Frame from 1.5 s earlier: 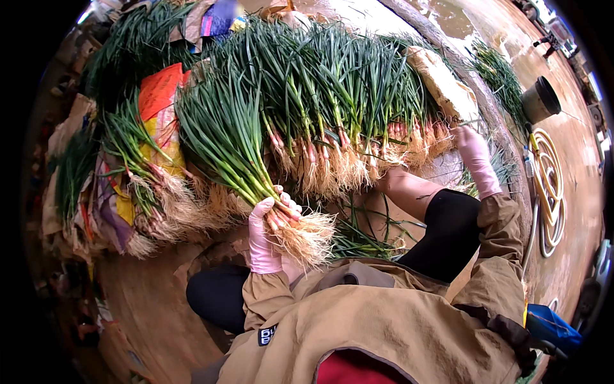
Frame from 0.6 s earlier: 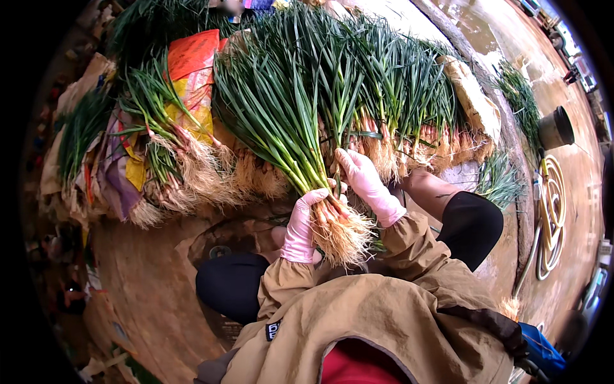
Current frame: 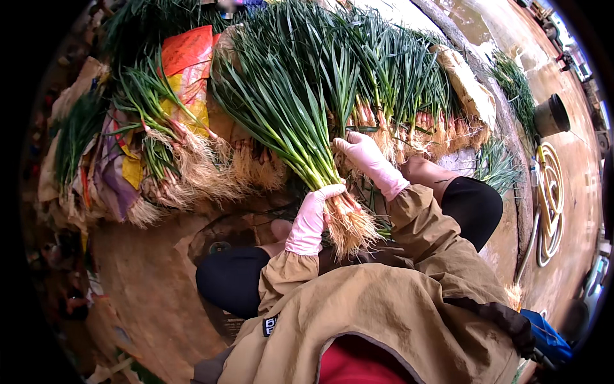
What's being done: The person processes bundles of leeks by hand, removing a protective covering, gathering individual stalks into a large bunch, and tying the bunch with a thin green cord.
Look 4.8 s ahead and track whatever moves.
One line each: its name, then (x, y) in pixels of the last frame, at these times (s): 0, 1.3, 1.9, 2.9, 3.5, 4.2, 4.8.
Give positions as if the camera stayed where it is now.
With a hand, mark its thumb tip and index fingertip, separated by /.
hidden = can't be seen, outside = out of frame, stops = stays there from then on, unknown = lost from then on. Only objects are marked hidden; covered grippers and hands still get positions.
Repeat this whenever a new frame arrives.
large bunch of leeks: (302, 149) (283, 140) (295, 143) (290, 143) (288, 142) (294, 146) (293, 149)
single leek stalk: hidden (374, 94) (344, 121) hidden hidden hidden hidden
single leek stalk: hidden hidden hidden hidden (367, 99) (329, 127) (332, 128)
left hand: (336, 187)/(344, 185) (314, 177)/(329, 161) (330, 180)/(339, 174) (318, 186)/(335, 174) (316, 181)/(331, 169) (326, 183)/(337, 181) (328, 187)/(339, 187)
right hand: (338, 139)/(343, 145) (380, 126)/(386, 131) (339, 141)/(336, 145) (336, 190)/(339, 195) (367, 125)/(369, 127) (332, 159)/(332, 165) (335, 129)/(347, 133)

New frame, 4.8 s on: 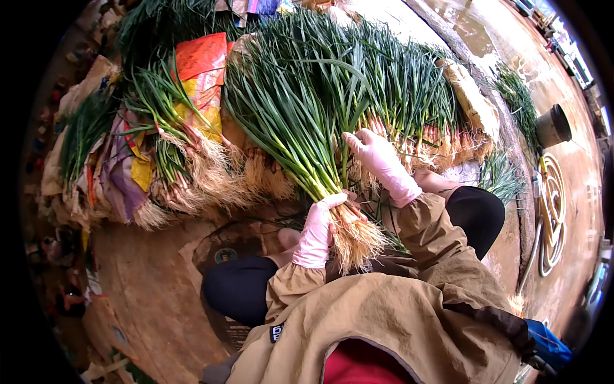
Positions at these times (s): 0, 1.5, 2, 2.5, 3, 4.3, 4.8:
large bunch of leeks: (307, 158) (303, 158) (306, 160) (302, 161) (301, 156) (293, 164) (293, 160)
single leek stalk: hidden (342, 145) (348, 137) (334, 154) hidden hidden hidden
left hand: (340, 197)/(350, 197) (330, 193)/(346, 184) (333, 195)/(348, 187) (317, 197)/(339, 182) (315, 187)/(338, 174) (295, 196)/(329, 169) (313, 190)/(334, 176)
right hand: (348, 141)/(358, 145) (343, 165)/(350, 170) (343, 143)/(345, 151) (350, 185)/(352, 189) (361, 121)/(367, 121) (352, 128)/(360, 127) (350, 125)/(360, 128)

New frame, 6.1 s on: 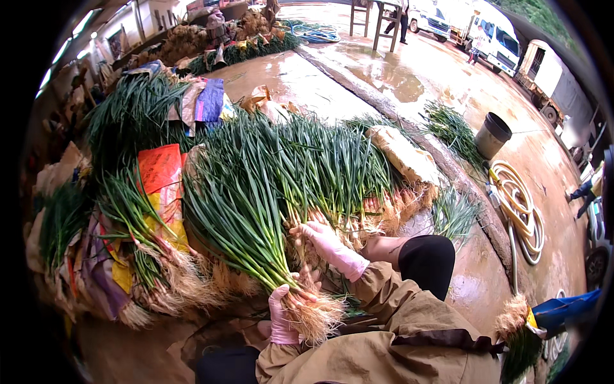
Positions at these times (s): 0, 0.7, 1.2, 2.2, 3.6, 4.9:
thin leek stalk: (294, 213) (465, 172) hidden hidden hidden hidden
single leek stalk: hidden hidden (287, 181) (283, 229) hidden hidden
left hand: (286, 287)/(298, 275) (273, 293)/(284, 280) (271, 281)/(282, 270) (272, 284)/(290, 271) (281, 286)/(297, 274) (273, 286)/(288, 275)
right hand: (303, 226)/(295, 232) (449, 188)/(445, 190) (288, 199)/(299, 197) (287, 241)/(281, 250) (301, 263)/(306, 258) (293, 236)/(300, 237)

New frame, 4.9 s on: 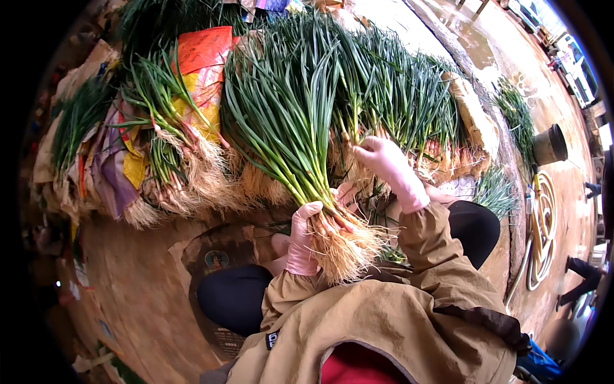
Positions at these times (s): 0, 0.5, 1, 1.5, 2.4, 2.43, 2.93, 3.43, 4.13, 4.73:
large bunch of leeks: (299, 165) (308, 165) (312, 169) (307, 168) (313, 167) (314, 167) (311, 169) (300, 170) (309, 168) (307, 164)
single leek stalk: (356, 127) (364, 146) (351, 164) hidden hidden hidden hidden hidden hidden hidden
single leek stalk: hidden hidden hidden hidden hidden hidden hidden hidden (377, 124) (361, 146)
left hand: (322, 203)/(340, 194) (327, 201)/(347, 194) (326, 206)/(348, 200) (330, 205)/(348, 200) (327, 206)/(346, 203) (327, 207)/(346, 206) (332, 207)/(346, 208) (316, 207)/(342, 195) stops
right hand: (356, 151)/(361, 155) (357, 168)/(355, 173) (372, 145)/(367, 154) (342, 152)/(338, 160) (346, 178)/(336, 181) (344, 171)/(334, 176) (343, 165)/(339, 169) (368, 233)/(369, 233) (368, 161)/(377, 167) (358, 174)/(373, 173)

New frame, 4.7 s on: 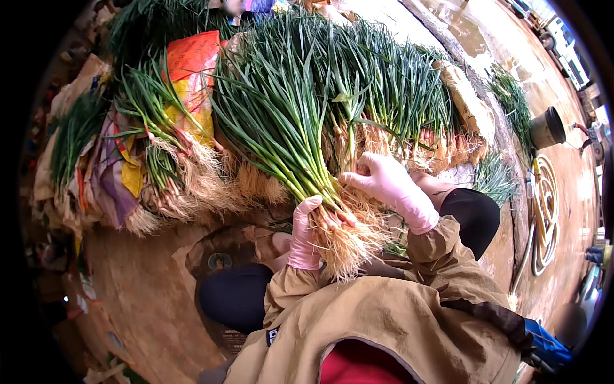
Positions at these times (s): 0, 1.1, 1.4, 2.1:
large bunch of leeks: (297, 161) (303, 166) (305, 162) (281, 168)
single leek stalk: (351, 139) (339, 154) (340, 149) hidden
left hand: (316, 199)/(338, 186) (319, 202)/(343, 193) (322, 203)/(344, 193) (305, 204)/(333, 179)
right hand: (350, 168)/(366, 166) (344, 181)/(341, 179) (340, 139)/(342, 143) (367, 230)/(368, 229)

